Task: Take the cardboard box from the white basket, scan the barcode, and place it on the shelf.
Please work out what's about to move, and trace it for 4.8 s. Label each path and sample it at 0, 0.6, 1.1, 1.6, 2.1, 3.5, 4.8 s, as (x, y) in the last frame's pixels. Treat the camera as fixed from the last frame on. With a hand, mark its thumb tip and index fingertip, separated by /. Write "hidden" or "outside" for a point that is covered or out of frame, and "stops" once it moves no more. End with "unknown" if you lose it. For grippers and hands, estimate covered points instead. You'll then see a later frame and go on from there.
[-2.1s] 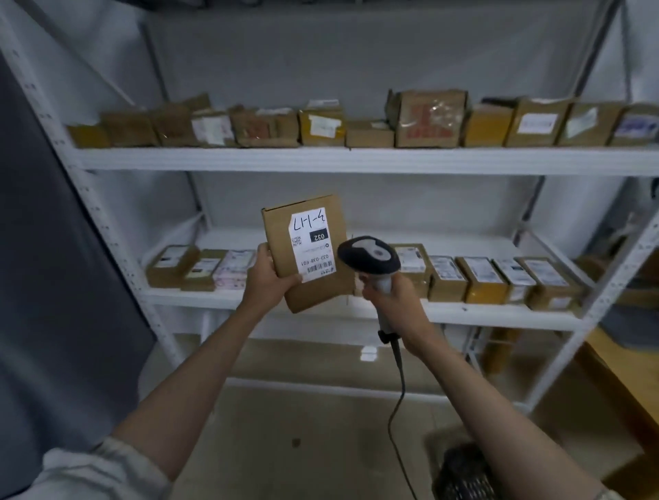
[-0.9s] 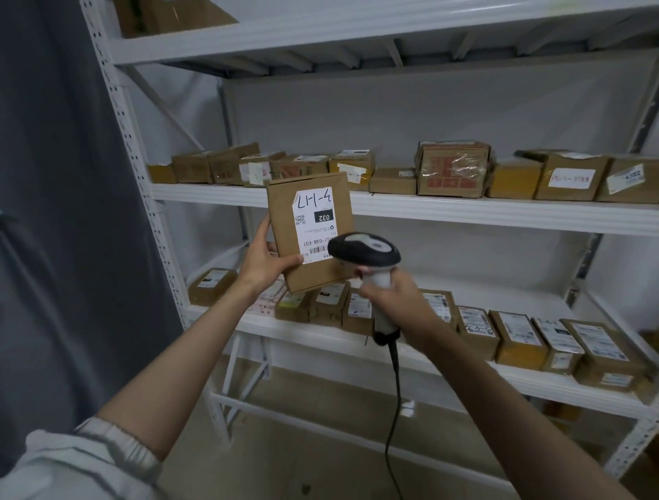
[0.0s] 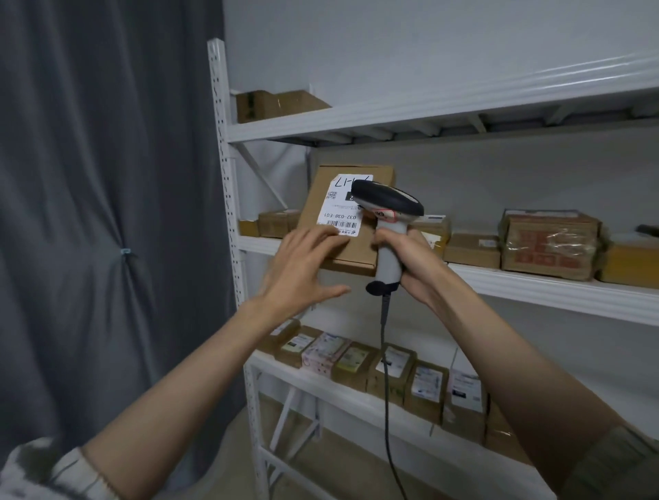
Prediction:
handheld barcode scanner: (389, 227) (397, 159) (394, 165) (405, 172) (418, 178) outside hidden
flat cardboard box labeled 4-1-17: (345, 219) (338, 117) (341, 82) (342, 94) (341, 98) hidden hidden
left hand: (349, 285)/(344, 234) (313, 165)/(308, 137) (328, 99)/(327, 82) (323, 114)/(335, 77) (332, 130)/(335, 88) outside unknown
right hand: (370, 243)/(370, 233) (376, 169)/(382, 164) (377, 173)/(379, 170) (389, 178)/(393, 174) (403, 184)/(406, 182) outside unknown

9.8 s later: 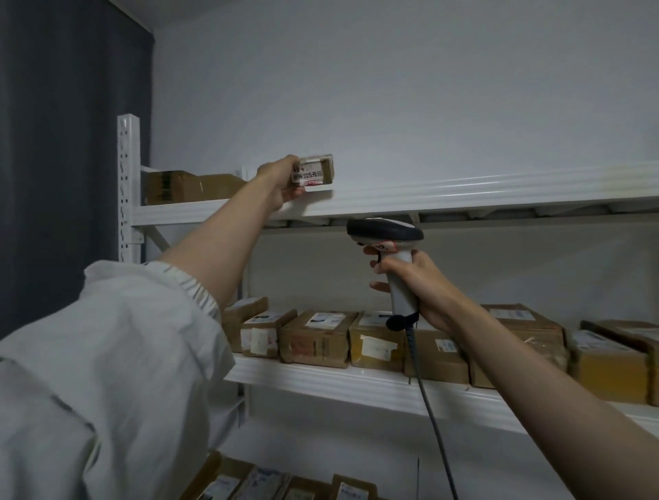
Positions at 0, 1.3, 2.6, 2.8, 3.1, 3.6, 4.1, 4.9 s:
handheld barcode scanner: (394, 260) (405, 271) hidden hidden hidden hidden hidden hidden
small cardboard box with red-printed tape: (312, 172) (334, 190) hidden hidden hidden hidden hidden hidden
left hand: (297, 162)/(300, 169) (346, 210)/(331, 180) unknown
right hand: (376, 267)/(370, 252) (388, 278)/(385, 265) unknown

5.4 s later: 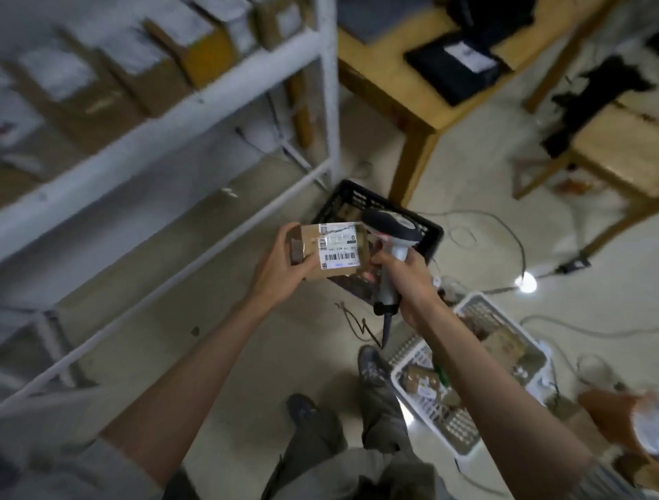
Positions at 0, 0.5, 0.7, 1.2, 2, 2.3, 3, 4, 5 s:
handheld barcode scanner: (393, 250) (83, 164) outside outside outside hidden hidden hidden hidden
small cardboard box with clear tape and barcode label: (329, 249) outside outside outside hidden hidden hidden hidden hidden
left hand: (321, 254)/(304, 226) outside outside unknown
right hand: (375, 260)/(371, 250) (58, 192)/(54, 166) outside outside outside unknown

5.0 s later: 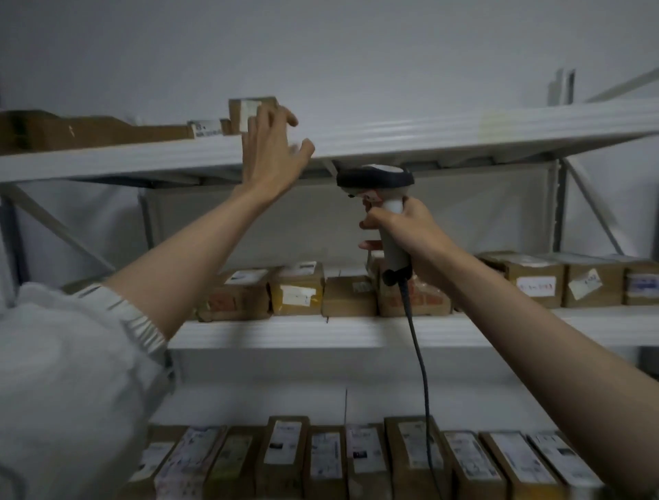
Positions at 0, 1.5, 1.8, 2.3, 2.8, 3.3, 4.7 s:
handheld barcode scanner: (386, 209) hidden hidden hidden hidden hidden outside

